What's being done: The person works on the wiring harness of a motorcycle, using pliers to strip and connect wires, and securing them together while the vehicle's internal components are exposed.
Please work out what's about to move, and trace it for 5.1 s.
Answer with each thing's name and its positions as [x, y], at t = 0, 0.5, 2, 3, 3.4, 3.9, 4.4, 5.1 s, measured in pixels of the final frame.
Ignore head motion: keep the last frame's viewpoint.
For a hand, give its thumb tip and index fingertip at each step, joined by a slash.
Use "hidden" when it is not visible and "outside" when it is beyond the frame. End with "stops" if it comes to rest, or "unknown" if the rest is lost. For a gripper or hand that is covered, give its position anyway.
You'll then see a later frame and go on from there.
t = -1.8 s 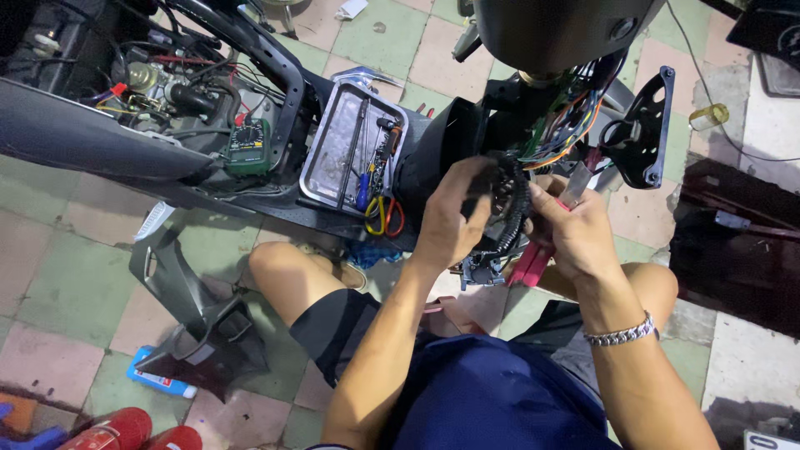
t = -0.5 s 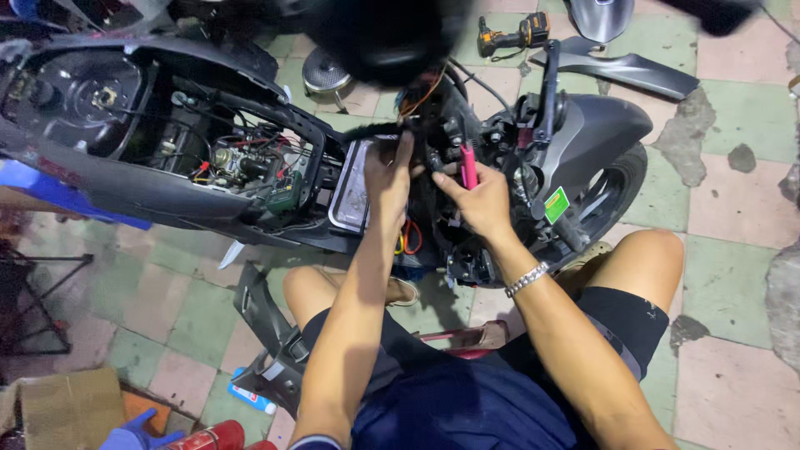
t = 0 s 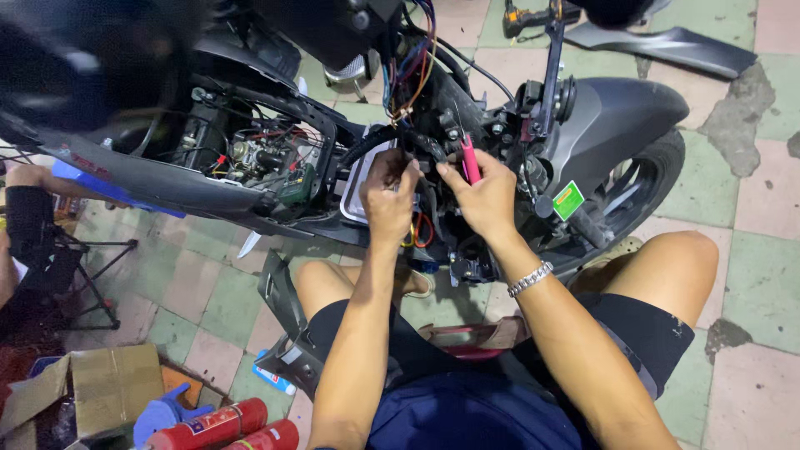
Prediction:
pink utility knife: [470, 160] [471, 161] [467, 164] [458, 167] [458, 166] [458, 168] [473, 181] [438, 147]
multicolored wiring harness with black sleeve: [408, 135] [404, 137] [391, 130] stops
left hand: [417, 163]/[410, 160] [413, 148]/[396, 148] [394, 142]/[393, 142] [401, 141]/[400, 145] [400, 143]/[400, 146] [400, 144]/[398, 146] [396, 143]/[395, 143] [402, 144]/[400, 147]
right hand: [439, 170]/[453, 166] [446, 166]/[447, 169] [458, 168]/[461, 164] [451, 171]/[455, 169] [451, 170]/[455, 166] [456, 177]/[470, 178] [467, 187]/[475, 183] [443, 154]/[435, 142]

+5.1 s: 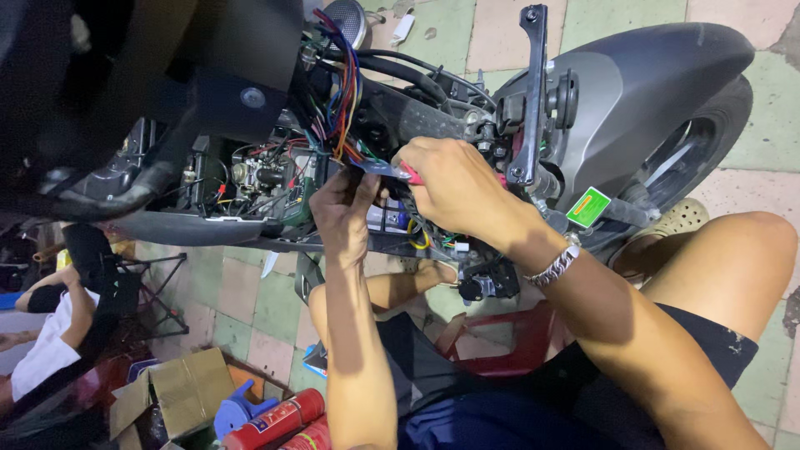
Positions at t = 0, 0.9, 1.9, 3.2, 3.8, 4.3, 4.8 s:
pink utility knife: [411, 175] [411, 161] [421, 172] [459, 200] [534, 229] [541, 227] [549, 219]
multicolored wiring harness with black sleeve: [355, 159] [357, 161] [358, 166] [368, 168] stops
left hand: [373, 174]/[376, 172] [383, 189]/[375, 176] [383, 188]/[386, 186] stops
right hand: [419, 182]/[407, 169] [397, 168]/[413, 164] [408, 182]/[401, 176] [445, 203]/[452, 181] [428, 201]/[438, 195] [437, 199]/[440, 192] [455, 202]/[447, 188]

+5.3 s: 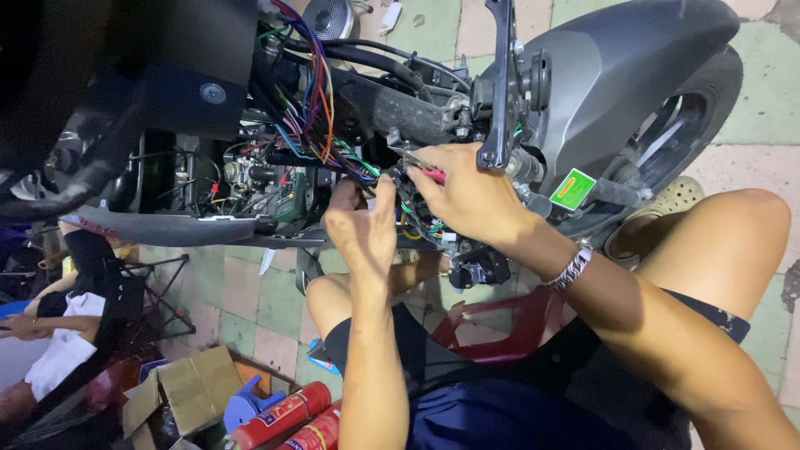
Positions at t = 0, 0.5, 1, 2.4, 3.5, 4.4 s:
pink utility knife: [430, 172] [421, 165] [413, 167] [397, 173] hidden [437, 199]
left hand: [384, 178]/[374, 184] [375, 179]/[375, 188] [373, 186]/[375, 185] [377, 189]/[381, 187] [381, 204]/[368, 174] [373, 174]/[380, 185]
right hand: [411, 171]/[417, 165] [396, 169]/[395, 161] [395, 174]/[394, 166] [403, 181]/[396, 175] [396, 206]/[401, 177] [419, 211]/[425, 198]

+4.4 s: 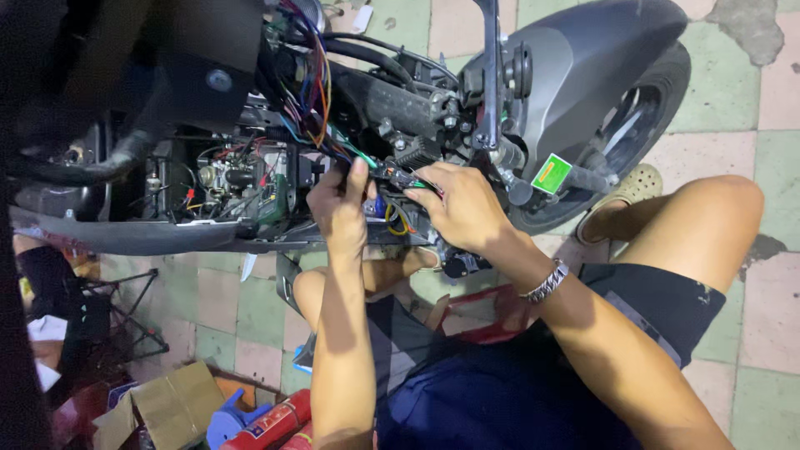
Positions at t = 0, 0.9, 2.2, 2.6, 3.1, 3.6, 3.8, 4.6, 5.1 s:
pink utility knife: [428, 186] [479, 358] [403, 173] [392, 154] [375, 128] [407, 120] [417, 134] [432, 176] [419, 161]
multicolored wiring harness with black sleeve: [348, 153] [342, 151] [349, 153] [376, 193] [346, 122] [379, 120] [383, 129] [381, 152] [383, 151]
left hand: [363, 165]/[370, 176] [358, 163]/[369, 162] [373, 175]/[368, 173] [370, 175]/[374, 170] [368, 181]/[370, 169] [330, 146]/[345, 147] [334, 153]/[349, 149] [376, 178]/[383, 165] [360, 148]/[366, 132]
right hand: [411, 199]/[415, 186] [444, 344]/[438, 352] [385, 191]/[391, 161] [393, 183]/[400, 151] [333, 157]/[368, 125] [371, 137]/[384, 131] [380, 155]/[388, 142] [389, 164]/[398, 149] [387, 157]/[394, 149]

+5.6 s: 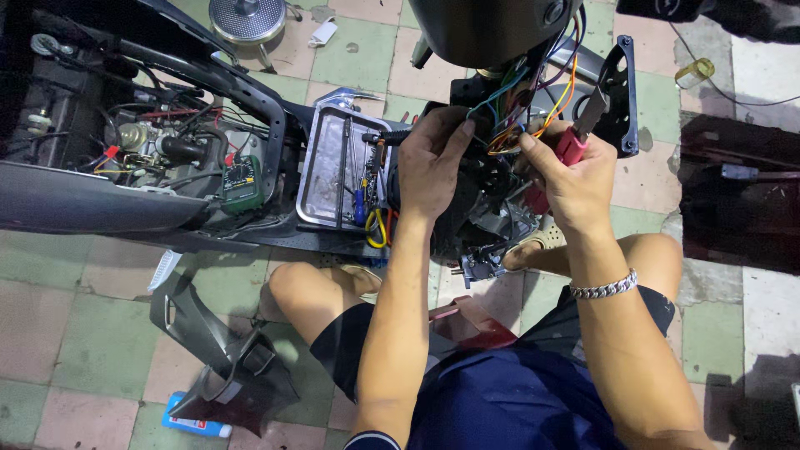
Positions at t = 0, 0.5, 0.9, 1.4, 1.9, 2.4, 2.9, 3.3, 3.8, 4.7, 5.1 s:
pink utility knife: [570, 148] [561, 144] [580, 137] [581, 134] [574, 138] [561, 136] [573, 148] [556, 165] [536, 141] [543, 142] [535, 164]
multicolored wiring harness with black sleeve: [505, 135] [517, 130] [521, 128] [522, 124] [521, 123] [524, 122] [520, 124] [513, 149] [496, 128] [476, 100] [527, 35]
left hand: [469, 124]/[467, 112] [511, 179]/[511, 154] [500, 153]/[494, 130] [493, 116]/[487, 106] [496, 113]/[491, 92] [504, 115]/[495, 98] [489, 105]/[479, 89] [499, 177]/[488, 142] [488, 158]/[477, 133] [465, 122]/[457, 116] [471, 125]/[458, 112]
right hand: [526, 140]/[528, 136] [516, 140]/[525, 128] [530, 132]/[535, 127] [534, 133]/[537, 131] [532, 134]/[540, 138] [524, 137]/[530, 134] [533, 135]/[542, 140] [524, 165]/[517, 149] [515, 149]/[510, 133] [514, 148]/[515, 139] [513, 171]/[520, 144]

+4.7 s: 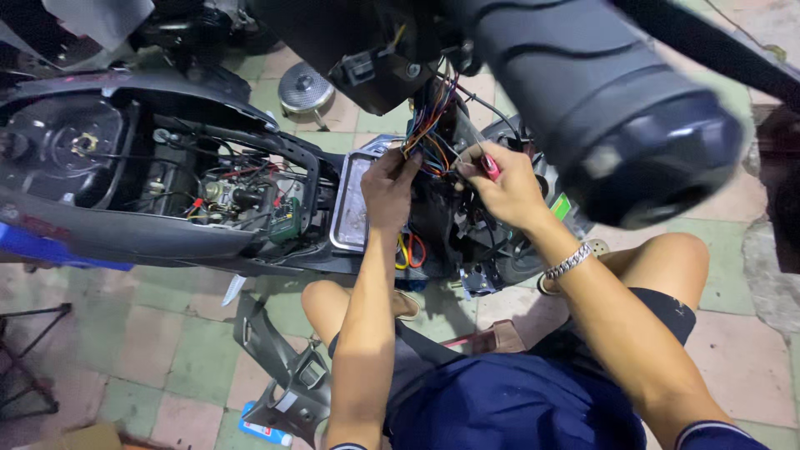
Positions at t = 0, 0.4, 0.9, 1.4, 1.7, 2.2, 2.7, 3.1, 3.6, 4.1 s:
pink utility knife: [489, 164] [474, 184] [466, 178] [471, 168] [479, 172] [478, 183] [467, 173] [453, 69] [455, 108] [455, 109]
multicolored wiring harness with black sleeve: [422, 140] [445, 85] [416, 131] [405, 155] [409, 158] [422, 152] [423, 143] [426, 127] [422, 134] [441, 120]
left hand: [417, 158]/[413, 154] [417, 160]/[409, 152] [400, 147]/[382, 142] [387, 162]/[371, 150] [387, 158]/[373, 143] [405, 156]/[407, 144] [439, 161]/[430, 153] [434, 159]/[428, 150] [423, 164]/[415, 151] [440, 134]/[431, 120]
right hand: [462, 172]/[464, 165] [454, 193]/[455, 170] [442, 182]/[440, 171] [446, 165]/[442, 164] [455, 166]/[451, 168] [453, 179]/[449, 180] [440, 168]/[437, 164] [440, 74]/[451, 49] [439, 101]/[447, 107] [442, 95]/[448, 106]

